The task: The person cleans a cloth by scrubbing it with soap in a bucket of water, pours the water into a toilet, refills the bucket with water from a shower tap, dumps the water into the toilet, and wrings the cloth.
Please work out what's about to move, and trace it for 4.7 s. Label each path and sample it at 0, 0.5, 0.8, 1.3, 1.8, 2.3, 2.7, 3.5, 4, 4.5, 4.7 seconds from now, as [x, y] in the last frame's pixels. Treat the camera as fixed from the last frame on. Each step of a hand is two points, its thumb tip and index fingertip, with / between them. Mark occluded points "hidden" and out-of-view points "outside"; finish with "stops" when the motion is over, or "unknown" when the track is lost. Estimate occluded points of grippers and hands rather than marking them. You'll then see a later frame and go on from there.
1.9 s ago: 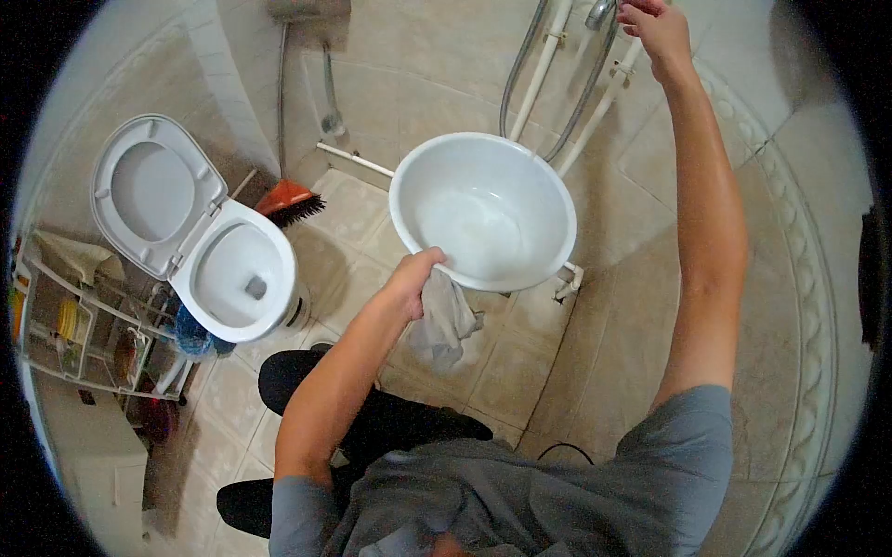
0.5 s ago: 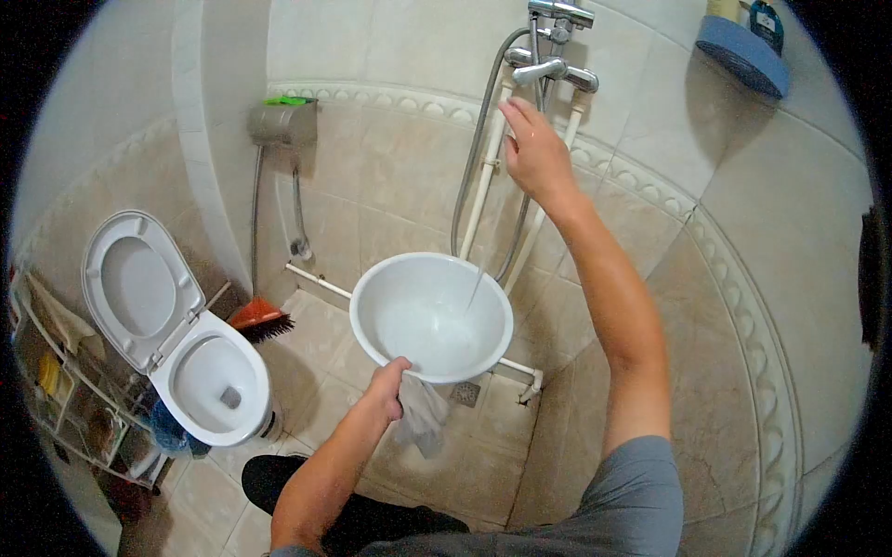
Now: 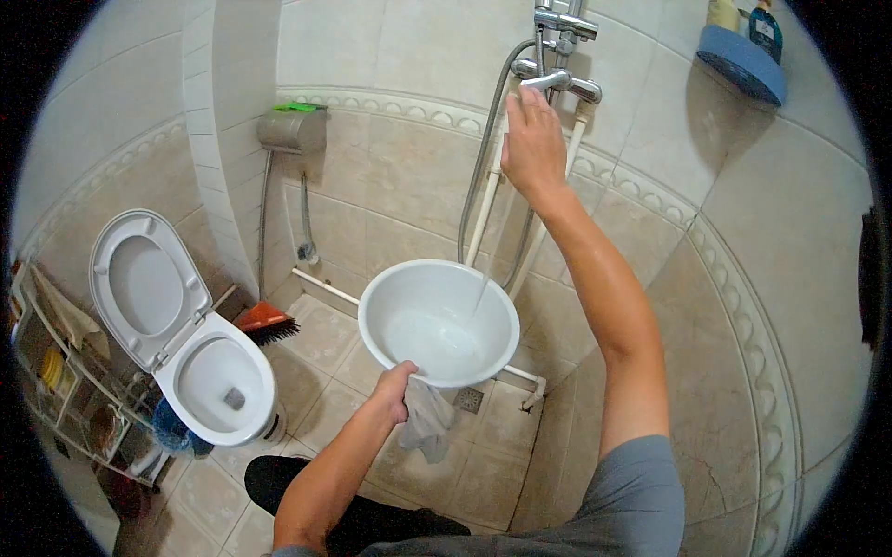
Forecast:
white plastic basin: [439, 323] [442, 322] [434, 316] [428, 310] [343, 311] [312, 343] [289, 328] [173, 379] [165, 362] [170, 343] [150, 359]
gray cloth: [426, 421] [430, 418] [429, 413] [417, 412] [199, 414] [178, 516] [190, 519] stops
chrome faucet lever: [546, 82] [544, 84] hidden hidden hidden [94, 352] stops
left hand: [417, 367]/[424, 368] [421, 367]/[427, 368] [414, 360]/[419, 361] [410, 354]/[417, 363] [175, 356]/[188, 352] [135, 482]/[148, 483] [147, 493]/[159, 493] stops
right hand: [517, 131]/[515, 98] [510, 134]/[506, 112] [519, 243]/[533, 229] [477, 350]/[476, 340] [400, 347]/[397, 337] [371, 359]/[369, 349] [348, 345]/[348, 337] [193, 404]/[193, 404] [174, 408]/[165, 406] [168, 399]/[159, 392] [175, 423]/[169, 421]

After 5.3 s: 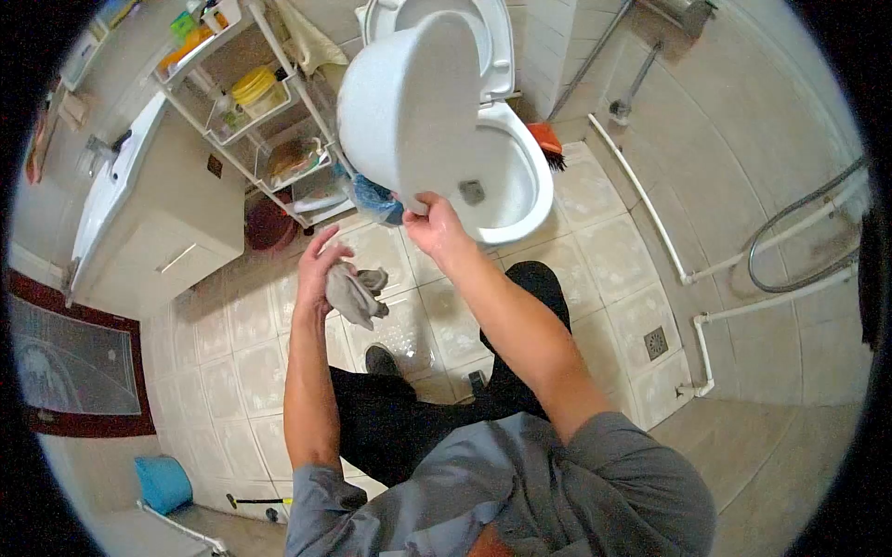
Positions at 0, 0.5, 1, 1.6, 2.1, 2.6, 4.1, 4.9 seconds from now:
white plastic basin: [410, 111] [363, 132] [316, 165] [301, 178] [313, 253] [347, 274] [333, 281] [333, 281]
gray cloth: [355, 292] [397, 272] [371, 280] [355, 288] [324, 335] [373, 328] [357, 233] [347, 280]
left hand: [336, 240]/[340, 233] [364, 220]/[357, 212] [329, 236]/[329, 231] [313, 246]/[319, 241] [306, 291]/[319, 297] [350, 306]/[366, 309] [214, 300]/[249, 247] [211, 285]/[249, 227]
right hand: [417, 197]/[413, 189] [448, 160]/[457, 156] [484, 174]/[483, 151] [476, 127]/[457, 136] [413, 215]/[406, 202] [401, 220]/[395, 211] [368, 227]/[333, 219] [362, 280]/[327, 264]

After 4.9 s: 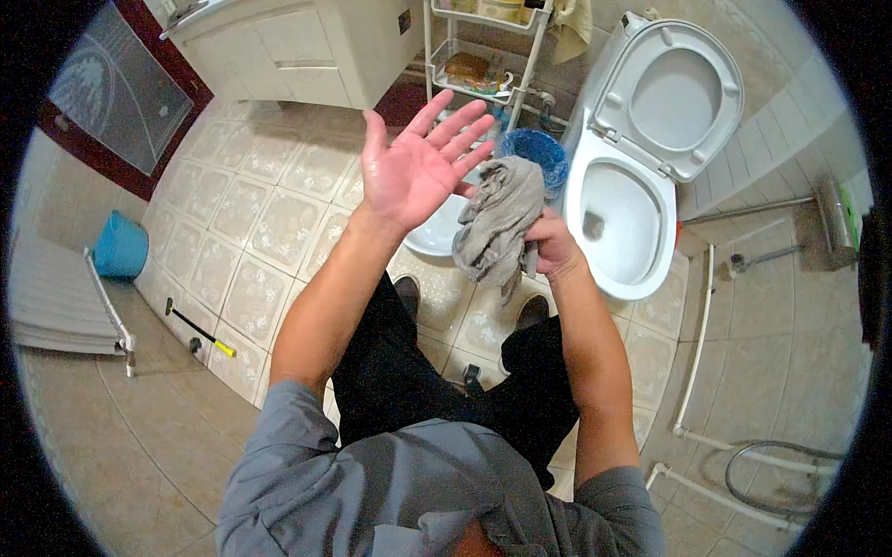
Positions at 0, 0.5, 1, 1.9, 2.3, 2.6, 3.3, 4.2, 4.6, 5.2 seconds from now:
gray cloth: [499, 221] [491, 219] [502, 185] [392, 117] [393, 107] [395, 101] [404, 101] [423, 114] [426, 116] [411, 108]
left hand: [367, 109]/[457, 94] [354, 94]/[429, 85] [480, 187]/[450, 134] [395, 103]/[388, 108] [396, 92]/[396, 96] [398, 86]/[394, 93] [408, 89]/[408, 92] [422, 99]/[424, 100] [431, 105]/[433, 104] [414, 95]/[417, 97]
right hand: [518, 235]/[489, 191] [497, 238]/[482, 201] [490, 203]/[503, 155] [577, 52]/[572, 59] [552, 69]/[554, 80] [540, 123]/[544, 112] [529, 131]/[533, 115] [575, 63]/[511, 52] [564, 71]/[519, 68] [539, 158]/[530, 165]

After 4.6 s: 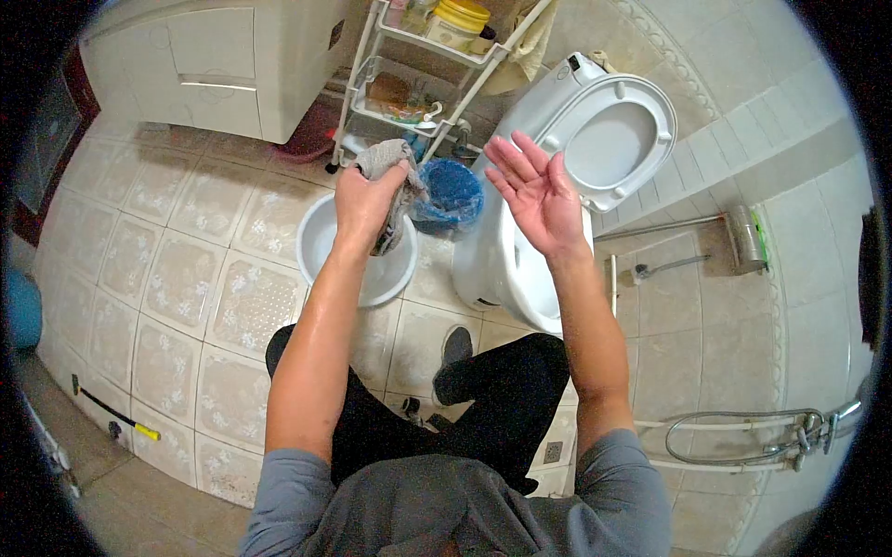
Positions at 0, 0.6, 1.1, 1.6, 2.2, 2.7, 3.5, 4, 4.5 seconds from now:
gray cloth: [392, 175] [372, 163] [378, 164] [374, 165] [368, 172] [369, 174] [366, 161] [371, 164] [372, 165]
left hand: [402, 164]/[397, 158] [380, 148]/[376, 146] [385, 149]/[381, 147] [385, 150]/[381, 147] [374, 149]/[370, 144] [374, 155]/[369, 148] [379, 148]/[373, 144] stops
right hand: [565, 151]/[513, 135] [461, 194]/[448, 200] [477, 229]/[468, 231] [471, 252]/[450, 268] [549, 187]/[496, 176] [556, 180]/[505, 160] [436, 211]/[452, 197] [437, 227]/[463, 211] [439, 223]/[437, 211]

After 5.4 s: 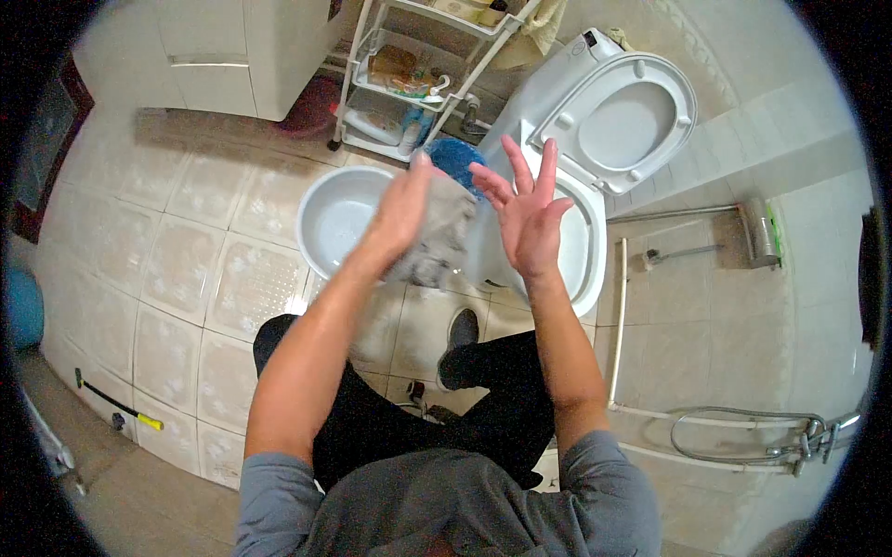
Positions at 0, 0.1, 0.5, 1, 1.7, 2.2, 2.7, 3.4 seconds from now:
gray cloth: [436, 230] [469, 244] [488, 263] [488, 287] [499, 287] [530, 301] [638, 287] [663, 272]
left hand: [446, 170]/[447, 182] [462, 190]/[465, 193] [477, 195]/[471, 180] [489, 201]/[496, 187] [474, 187]/[471, 183] [427, 148]/[420, 150] [450, 131]/[441, 126] [491, 130]/[490, 124]
right hand: [580, 199]/[547, 140] [549, 203]/[547, 145] [495, 212]/[555, 152] [484, 242]/[538, 169] [491, 241]/[540, 170] [521, 255]/[549, 181] [679, 251]/[670, 192] [688, 254]/[667, 207]

